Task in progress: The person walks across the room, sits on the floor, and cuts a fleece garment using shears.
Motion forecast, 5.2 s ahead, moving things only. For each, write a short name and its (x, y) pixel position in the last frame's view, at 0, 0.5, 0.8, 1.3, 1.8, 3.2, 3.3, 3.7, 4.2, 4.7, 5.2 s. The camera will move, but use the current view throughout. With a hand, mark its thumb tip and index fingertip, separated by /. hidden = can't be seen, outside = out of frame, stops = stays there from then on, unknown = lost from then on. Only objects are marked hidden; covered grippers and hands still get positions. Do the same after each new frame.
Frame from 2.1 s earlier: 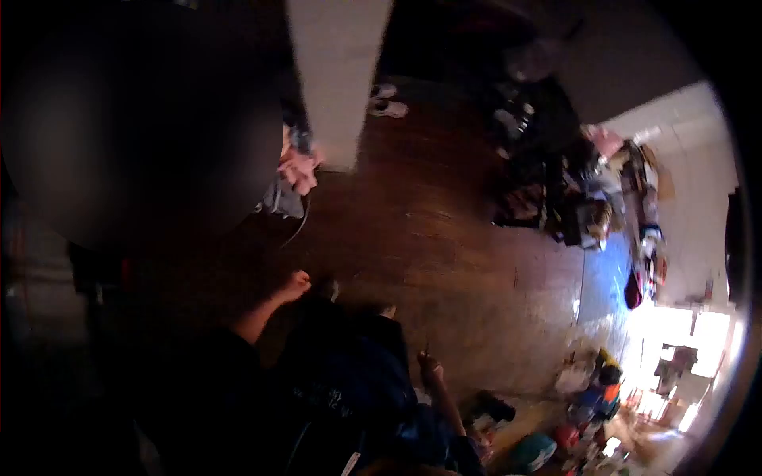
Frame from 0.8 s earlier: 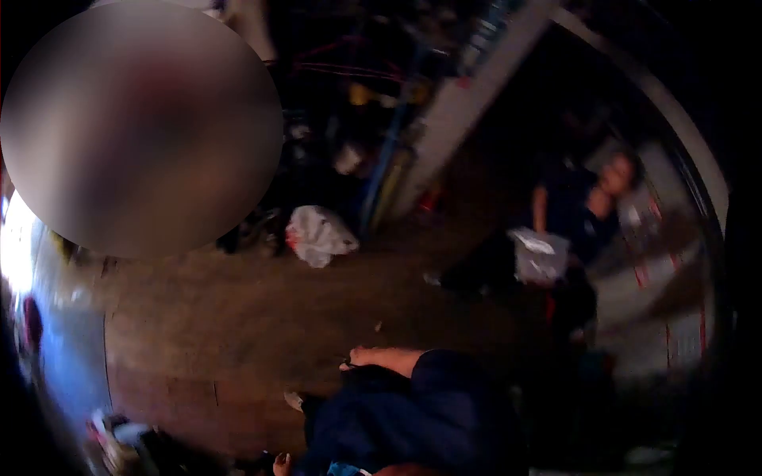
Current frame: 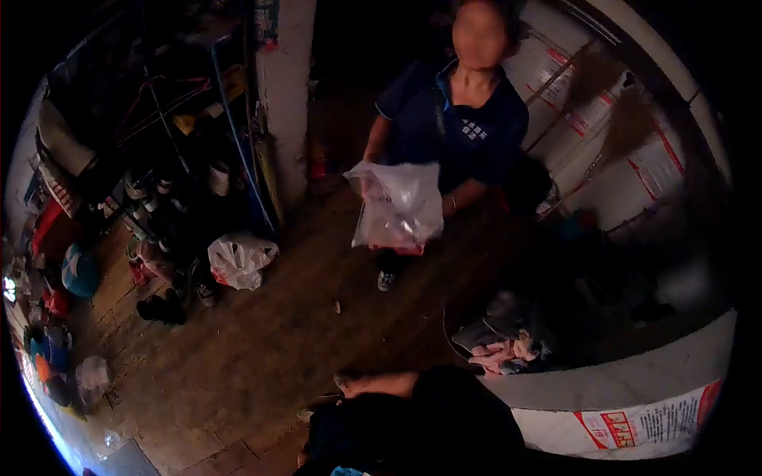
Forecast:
black-handled metal shears: (338, 388) (336, 391) (334, 394) (275, 459) (186, 475) hidden hidden hidden hidden hidden hidden
left hand: (313, 435)/(303, 433) (267, 448)/(253, 449) outside outside outside unknown
right hand: (337, 402)/(343, 390) (330, 397)/(333, 384) (338, 404)/(335, 393) (279, 473)/(276, 448) outside/(188, 465) unknown

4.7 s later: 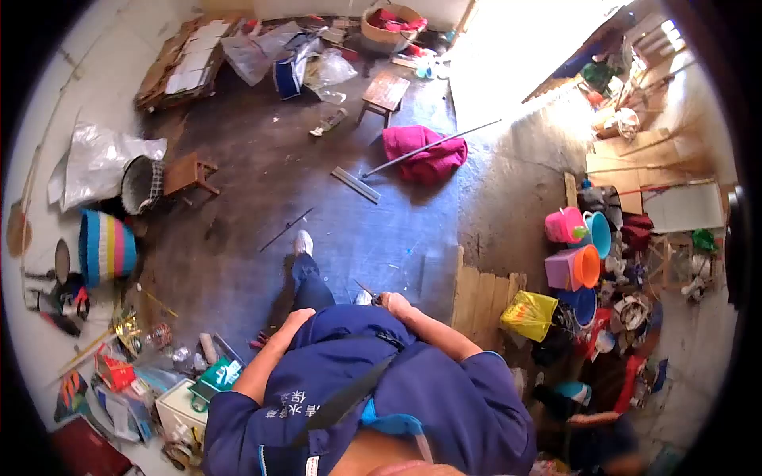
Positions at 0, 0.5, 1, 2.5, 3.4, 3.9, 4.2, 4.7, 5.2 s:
black-handled metal shears: (374, 296) (324, 204) (314, 132) (306, 64) (376, 60) (390, 57) (401, 66) (412, 90) (406, 135)
left hand: (314, 320)/(312, 318) (263, 214)/(265, 216) (262, 151)/(263, 156) (261, 63)/(262, 67) (350, 34)/(348, 38) (379, 28)/(376, 33) (388, 34)/(387, 38) (411, 49)/(410, 53) (430, 100)/(430, 100)
right hand: (368, 304)/(381, 302) (315, 208)/(332, 212) (305, 134)/(320, 139) (297, 62)/(308, 70) (370, 54)/(375, 67) (385, 50)/(386, 61) (400, 62)/(398, 71) (409, 84)/(407, 94) (406, 131)/(407, 137)

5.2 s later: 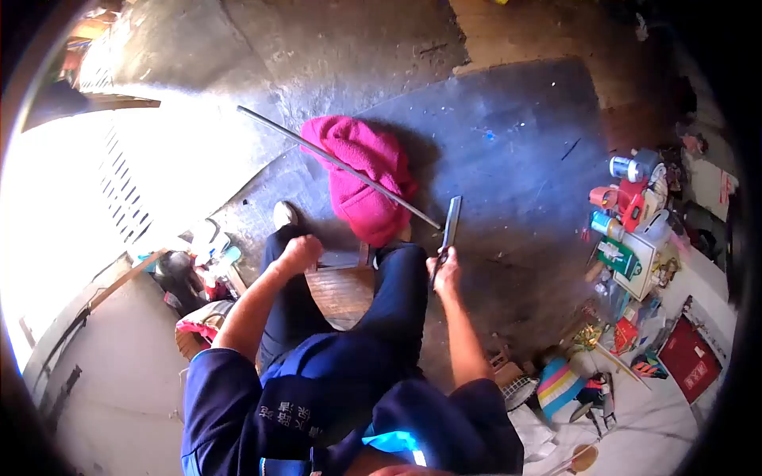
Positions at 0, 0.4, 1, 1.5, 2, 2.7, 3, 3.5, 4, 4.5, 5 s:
black-handled metal shears: (441, 257) (414, 207) (431, 205) (446, 209) (443, 224) (419, 224) (317, 222) (422, 245) (476, 269) (569, 233) (589, 277)
pink fleece garment: (360, 176) (360, 176) (360, 176) (365, 175) (369, 163) (333, 206) (324, 213) (332, 215) (358, 203) (346, 160) (337, 185)
long-handled floor squeegee: (355, 174) (358, 175) (402, 181) (439, 175) (386, 188) stops
left hand: (316, 252)/(314, 252) (354, 247)/(355, 240) (359, 216)/(365, 198) (369, 180)/(372, 162) (343, 147)/(347, 138) (353, 283)/(368, 277) (359, 281)/(372, 276) (287, 257)/(283, 244) (281, 197)/(279, 188) (193, 135)/(188, 123) (206, 179)/(200, 164)
right hand: (432, 260)/(441, 252) (414, 215)/(420, 204) (432, 215)/(439, 204) (448, 215)/(452, 208) (436, 223)/(443, 222) (403, 225)/(416, 210) (323, 230)/(317, 217) (415, 240)/(423, 230) (461, 274)/(472, 266) (549, 220)/(570, 219) (571, 257)/(595, 260)

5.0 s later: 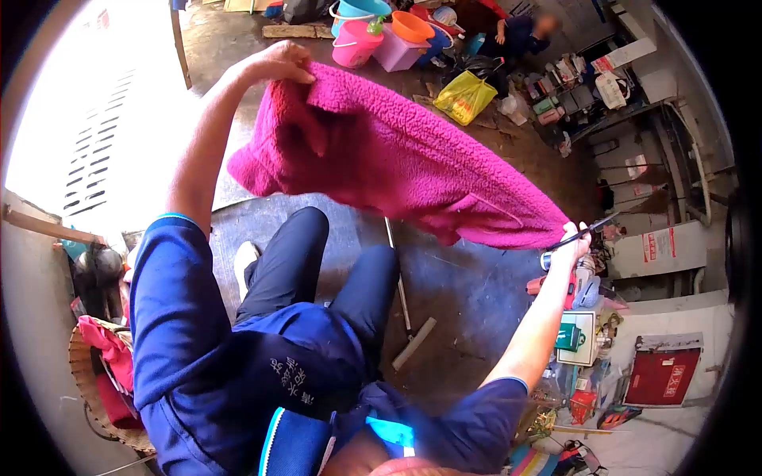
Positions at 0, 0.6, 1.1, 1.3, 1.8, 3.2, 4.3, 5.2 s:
black-handled metal shears: (583, 232) (485, 332) (465, 348) (481, 335) (488, 314) (475, 311) (503, 139) (397, 337)
pink fleece garment: (393, 155) (349, 257) (337, 261) (345, 261) (344, 221) (342, 227) (350, 147) (325, 199)
left hand: (308, 77)/(307, 67) (258, 234)/(244, 235) (249, 225)/(263, 226) (252, 194)/(263, 197) (221, 131)/(231, 126) (297, 230)/(292, 226) (260, 108)/(261, 100) (344, 78)/(349, 70)
right hand: (566, 221)/(581, 221) (475, 335)/(479, 327) (452, 354)/(457, 344) (468, 339)/(474, 330) (475, 309)/(483, 302) (461, 309)/(469, 300) (485, 133)/(489, 131) (389, 316)/(386, 302)

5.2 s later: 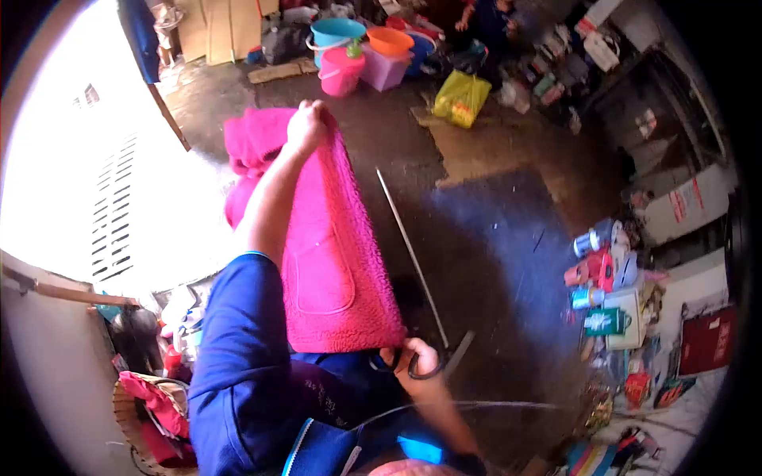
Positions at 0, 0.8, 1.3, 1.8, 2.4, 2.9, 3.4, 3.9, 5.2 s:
black-handled metal shears: (417, 361) (426, 358) (435, 366) (417, 357) (413, 349) (413, 358) stops
pink fleece garment: (321, 238) (370, 270) (379, 276) (381, 276) (371, 269) (372, 274) (377, 274) (372, 271) (370, 274)
left hand: (320, 115)/(324, 106) (381, 330)/(394, 322) (393, 335)/(401, 326) (399, 336)/(407, 330) (395, 340)/(405, 330) (398, 345)/(407, 339) (400, 342)/(408, 336) (399, 342)/(408, 337) (398, 327)/(402, 336)
right hand: (406, 341)/(401, 327) (422, 349)/(425, 344) (440, 365)/(421, 369) (426, 352)/(399, 373) (417, 351)/(400, 371) (423, 357)/(398, 376) (422, 361)/(398, 377) (417, 354)/(398, 370) (424, 358)/(403, 373)

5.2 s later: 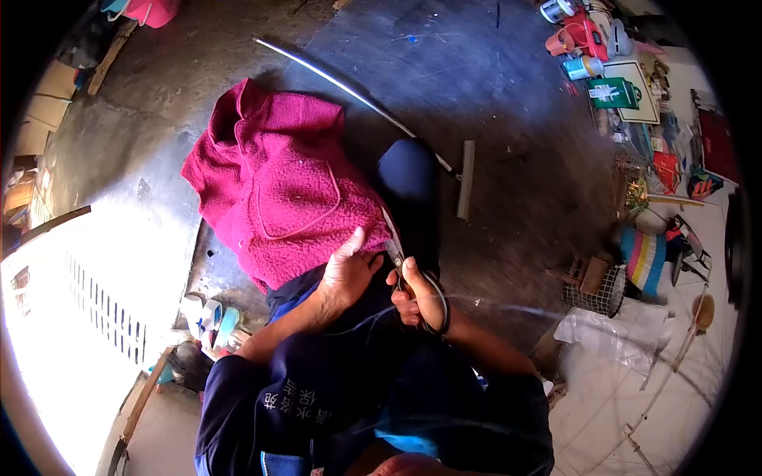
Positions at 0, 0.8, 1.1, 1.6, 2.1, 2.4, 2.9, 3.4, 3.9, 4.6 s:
left hand: (356, 229)/(373, 226) (381, 246)/(392, 252) (382, 247)/(390, 253) (383, 248)/(392, 252) (383, 251)/(387, 253) (379, 253)/(384, 253) (376, 256)/(383, 261) (369, 236)/(382, 240) (368, 249)/(376, 249) (361, 238)/(375, 238)
right hand: (409, 257)/(394, 285) (407, 248)/(388, 277) (405, 246)/(390, 276) (407, 252)/(391, 280) (414, 243)/(396, 275) (418, 248)/(394, 281) (422, 246)/(392, 279) (420, 240)/(392, 274) (422, 241)/(393, 280) (435, 238)/(399, 281)

